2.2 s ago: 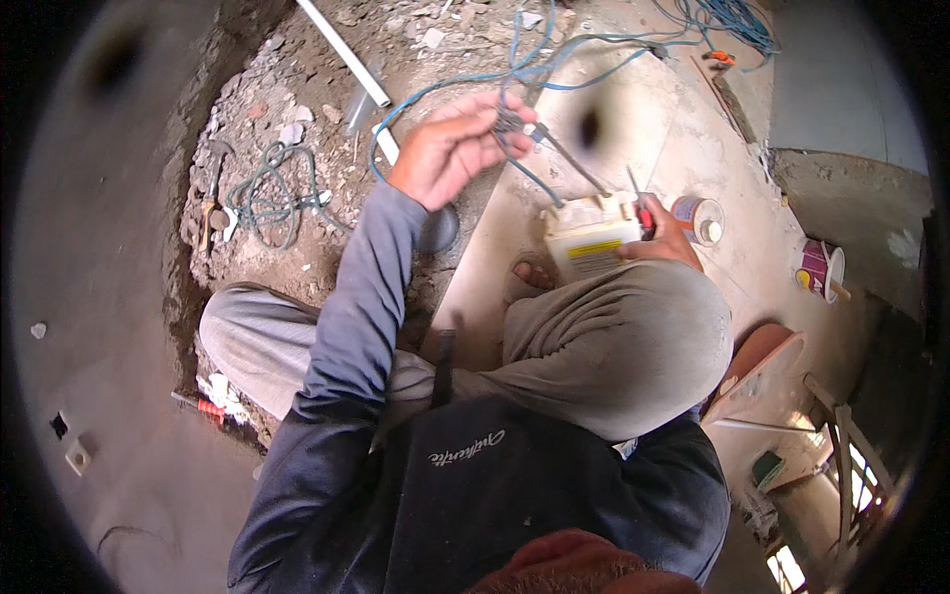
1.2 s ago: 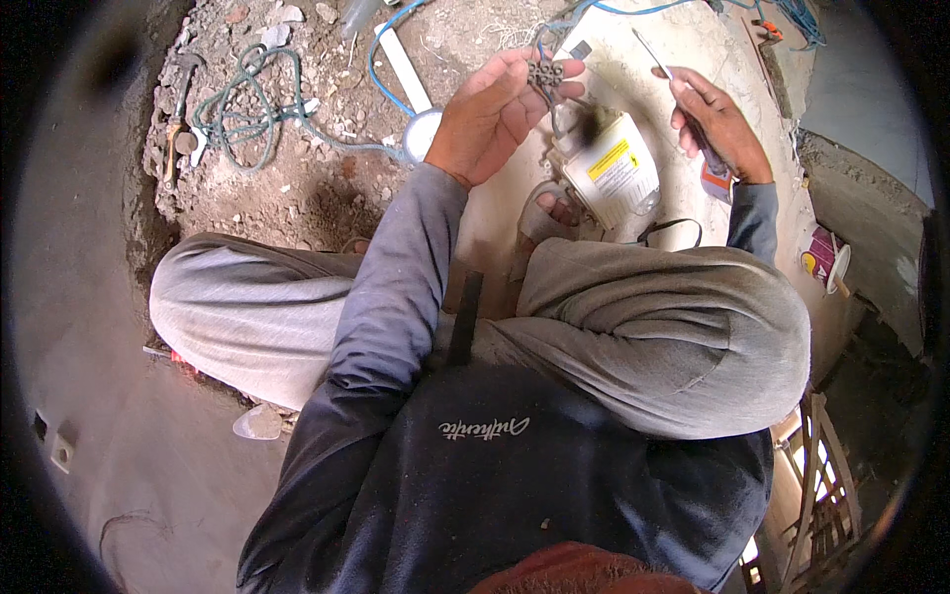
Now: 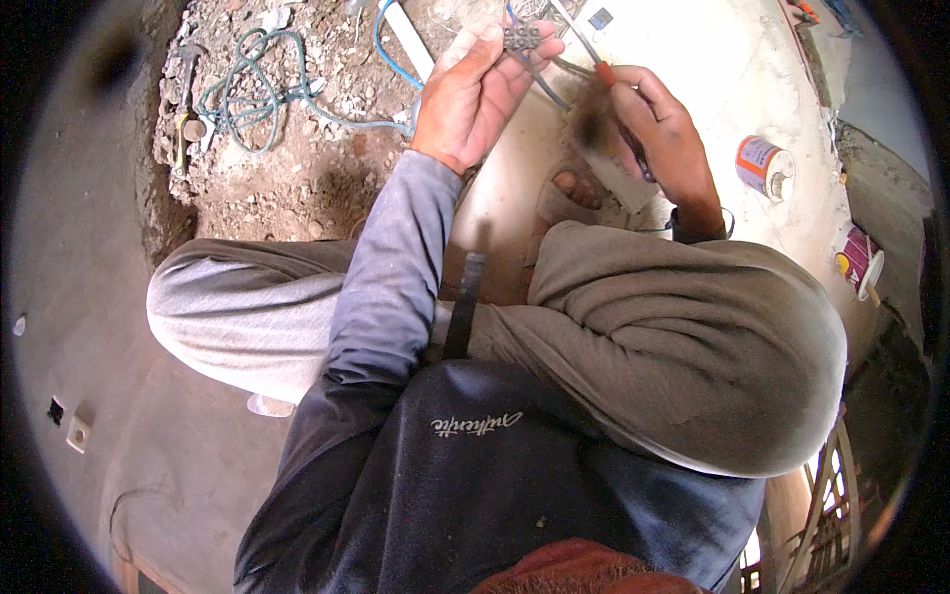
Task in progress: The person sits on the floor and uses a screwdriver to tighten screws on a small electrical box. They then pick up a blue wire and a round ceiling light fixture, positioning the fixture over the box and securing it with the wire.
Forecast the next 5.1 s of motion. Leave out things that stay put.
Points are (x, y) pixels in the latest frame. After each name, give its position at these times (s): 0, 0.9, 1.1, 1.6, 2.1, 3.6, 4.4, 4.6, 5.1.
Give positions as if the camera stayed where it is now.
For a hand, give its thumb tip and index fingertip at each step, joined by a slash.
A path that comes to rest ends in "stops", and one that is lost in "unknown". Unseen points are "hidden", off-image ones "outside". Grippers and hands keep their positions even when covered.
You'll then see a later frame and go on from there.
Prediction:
red-collared screwdriver: (606, 74) (587, 26) (594, 36) (594, 49) (759, 44) (594, 8) outside outside (725, 53)
small grey terminal block: (521, 39) (458, 52) (444, 57) (444, 57) (444, 57) (444, 57) (444, 57) (475, 55) (573, 62)
left hand: (493, 33)/(519, 15) (586, 76)/(558, 80) (594, 81)/(563, 85) (602, 97)/(569, 84) (643, 143)/(626, 127) (554, 60)/outside (572, 52)/(555, 28) (438, 40)/(435, 39) (545, 21)/(601, 27)
right hand: (616, 89)/(600, 88) outside (604, 4)/(582, 3) outside (744, 8)/outside (632, 16)/outside outside (622, 2)/(633, 3) (764, 134)/(758, 94)

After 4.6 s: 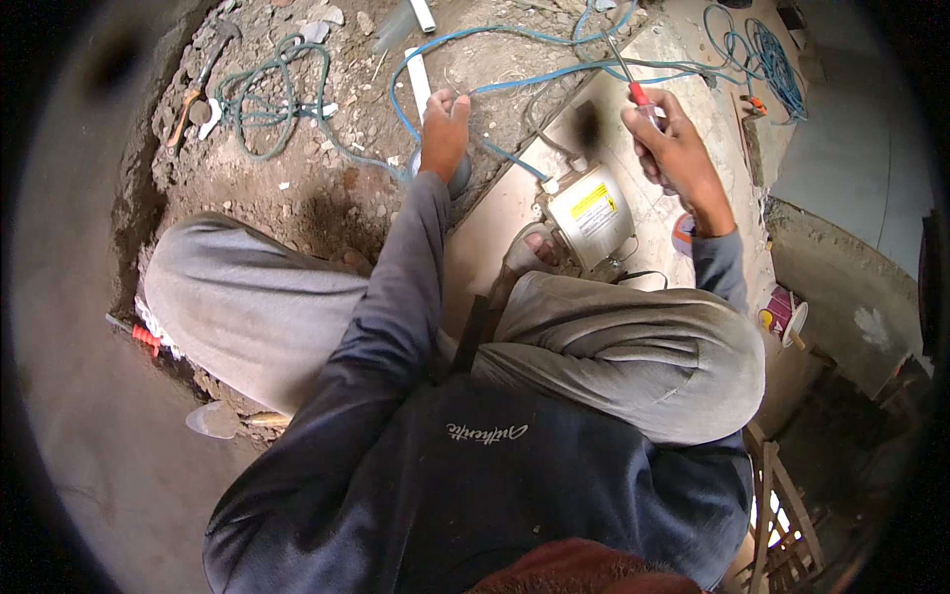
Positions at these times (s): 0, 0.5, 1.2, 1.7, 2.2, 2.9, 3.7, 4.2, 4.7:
red-collared screwdriver: (638, 95) (693, 159) (655, 180) (647, 187) (639, 184) (631, 185) (611, 171) (607, 164) (596, 158)
small grey terminal block: (512, 123) (587, 147) (576, 136) (580, 137) (575, 138) (569, 140) (547, 126) (546, 121) (531, 121)
blue electrical cable: (542, 77) (600, 90) hidden hidden (572, 111) (573, 110) hidden hidden hidden
left hand: (463, 97)/(456, 95) (571, 111)/(605, 123) (559, 109)/(593, 117) (574, 116)/(591, 119) (570, 113)/(591, 119) (564, 119)/(584, 121) (531, 110)/(558, 112) (536, 107)/(558, 109) (513, 97)/(545, 95)
right hand: (628, 109)/(632, 109) (708, 209)/(708, 185) (694, 205)/(682, 214) (687, 202)/(668, 216) (678, 197)/(660, 207) (665, 204)/(648, 208) (640, 198)/(629, 197) (632, 196)/(633, 192) (620, 187)/(617, 189)

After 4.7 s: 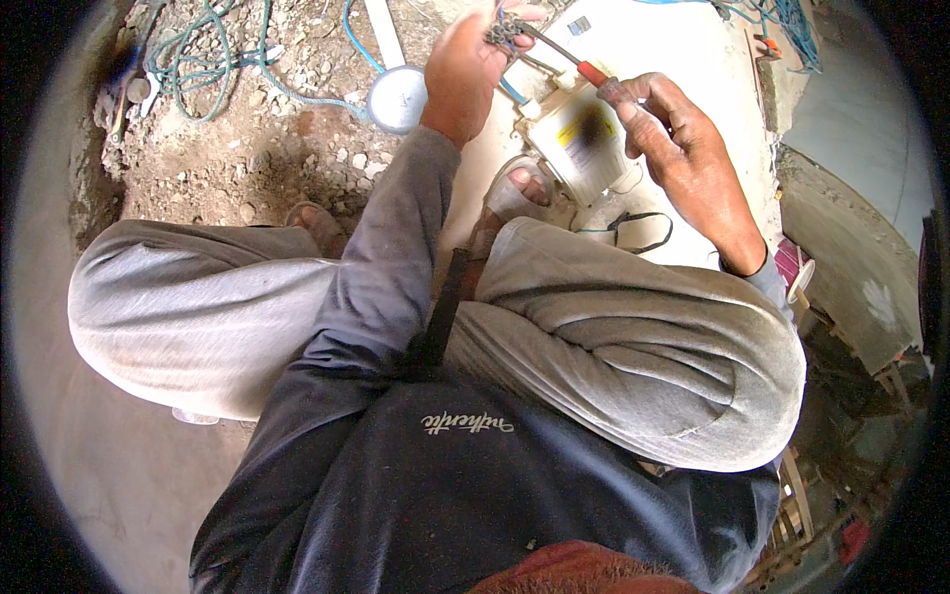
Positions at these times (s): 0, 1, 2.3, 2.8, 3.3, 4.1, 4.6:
red-collared screwdriver: (592, 74) (569, 80) (566, 73) (560, 61) (566, 62) stops
small grey terminal block: (503, 33) (504, 52) (495, 49) (490, 47) (494, 48) (490, 40) (476, 37)
blue electrical cable: hidden (511, 18) (530, 8) (530, 7) (528, 7) (522, 4) hidden
left hand: (478, 6)/(521, 4) (484, 19)/(504, 45) (494, 50)/(477, 31) (459, 14)/(490, 29) (460, 13)/(495, 28) (481, 35)/(465, 14) (479, 37)/(471, 21)
right hand: (626, 112)/(621, 114) (602, 98)/(603, 116) (593, 95)/(605, 76) (592, 89)/(603, 67) (608, 84)/(610, 68) (604, 81)/(615, 64) (607, 89)/(624, 73)

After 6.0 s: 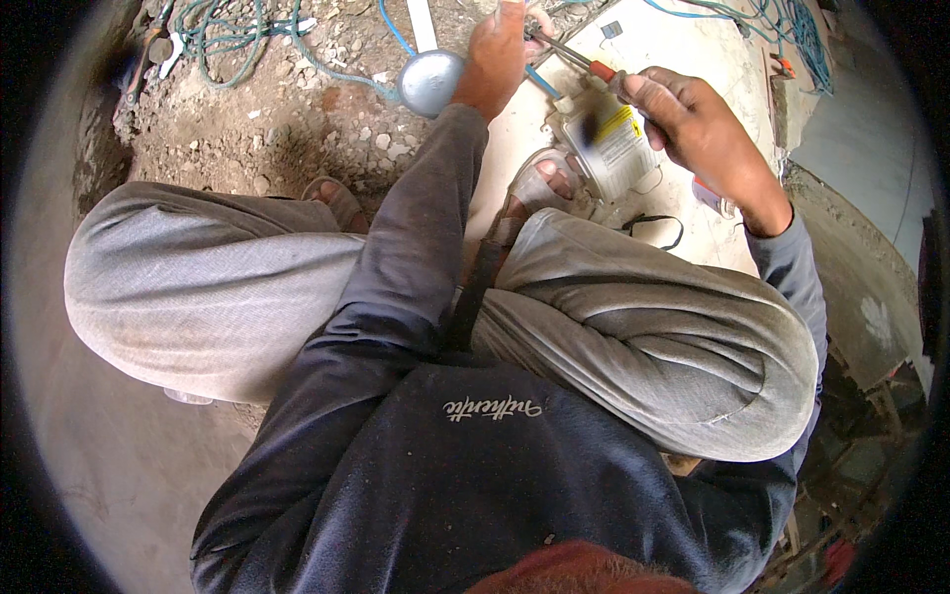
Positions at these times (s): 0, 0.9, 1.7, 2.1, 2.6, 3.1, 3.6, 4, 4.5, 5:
red-collared screwdriver: (601, 71) (586, 74) (603, 72) (590, 60) (574, 64) (590, 64) (605, 43) (614, 64) (595, 57) (598, 57)
left hand: (520, 29)/(517, 26) (509, 34)/(510, 28) (514, 15)/(529, 27) (499, 5)/(534, 30) (483, 1)/(534, 38) outside/(541, 34) outside/(539, 4) (510, 3)/(547, 22) outside/(548, 13) outside/(549, 12)
right hand: (631, 81)/(629, 110) (612, 83)/(610, 116) (619, 84)/(612, 110) (610, 81)/(623, 74) (609, 95)/(620, 77) (623, 90)/(628, 80) (637, 74)/(646, 45) (634, 83)/(649, 90) (623, 68)/(631, 103) (624, 77)/(631, 95)

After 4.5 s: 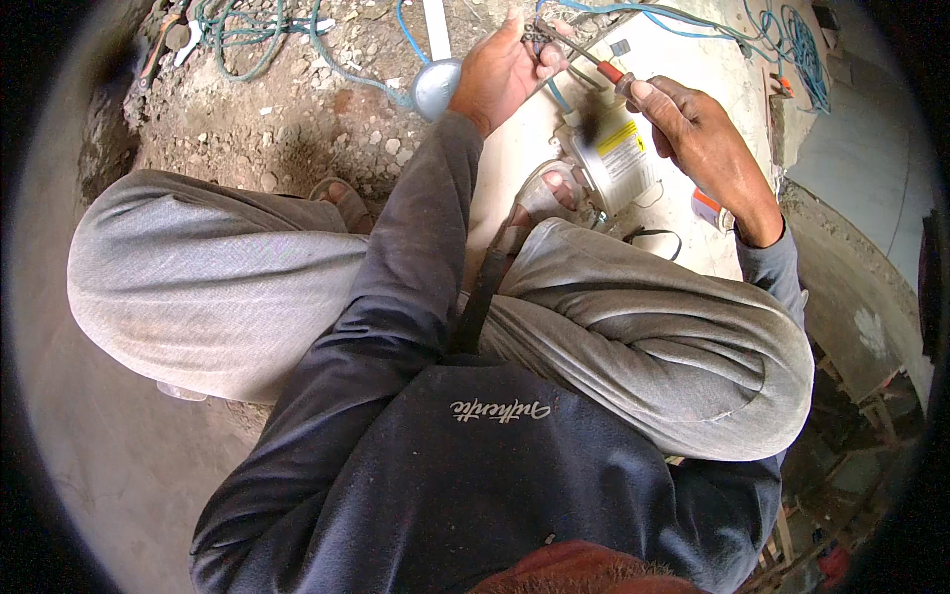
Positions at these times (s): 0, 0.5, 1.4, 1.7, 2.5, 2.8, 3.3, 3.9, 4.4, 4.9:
left hand: (511, 10)/(565, 28) (516, 8)/(566, 28) (520, 13)/(554, 28) (515, 10)/(551, 25) (513, 11)/(564, 28) (516, 10)/(567, 26) (515, 11)/(569, 28) (526, 12)/(564, 25) stops
right hand: (637, 84)/(641, 118) (637, 93)/(642, 111) (637, 83)/(634, 109) (636, 91)/(649, 76) (643, 98)/(653, 88) (646, 97)/(652, 102) (643, 96)/(647, 119) (652, 95)/(640, 121) (645, 112)/(640, 103) (624, 106)/(617, 110)

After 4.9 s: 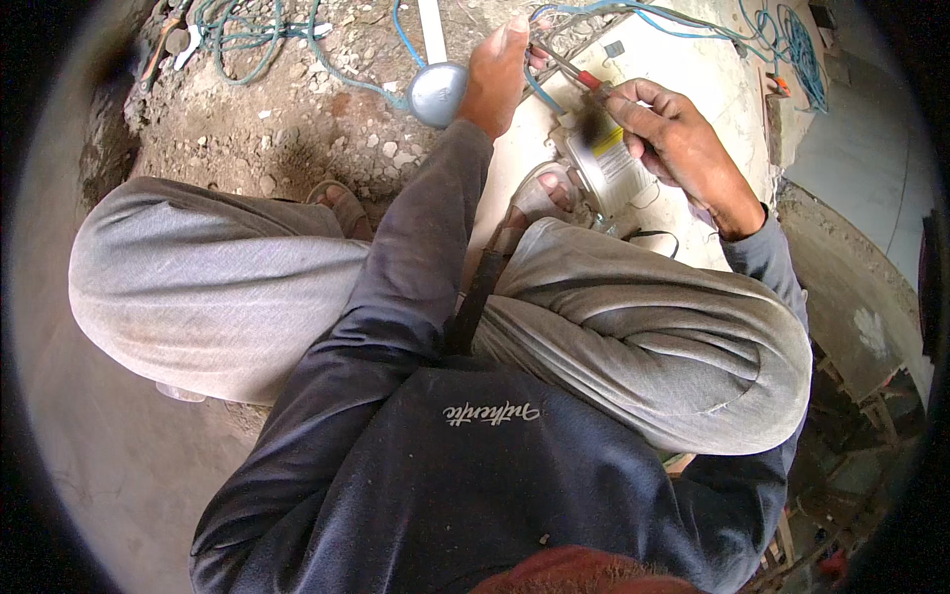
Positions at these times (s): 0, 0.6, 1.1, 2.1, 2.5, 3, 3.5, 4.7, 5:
red-collared screwdriver: (589, 82) (576, 78) (567, 82) (616, 114) (612, 119) (611, 109) (625, 124) (617, 118) (614, 118)
small grey terminal block: (530, 43) hidden hidden (544, 68) (546, 77) (531, 67) (556, 82) (542, 87) (541, 71)
blue electrical cable: (572, 9) (559, 10) (549, 13) (596, 36) (596, 36) (585, 33) (605, 44) (595, 51) (595, 38)
left hand: (520, 21)/(549, 33) (513, 26)/(534, 33) (513, 29)/(527, 39) (560, 34)/(568, 73) (559, 46)/(562, 77) (551, 36)/(556, 71) (573, 53)/(574, 80) (558, 51)/(558, 82) (557, 38)/(553, 79)
right hand: (617, 107)/(610, 111) (597, 97)/(594, 108) (584, 105)/(594, 97) (643, 121)/(626, 141) (634, 130)/(627, 142) (650, 113)/(627, 124) (653, 134)/(635, 153) (640, 137)/(626, 98) (643, 128)/(617, 123)

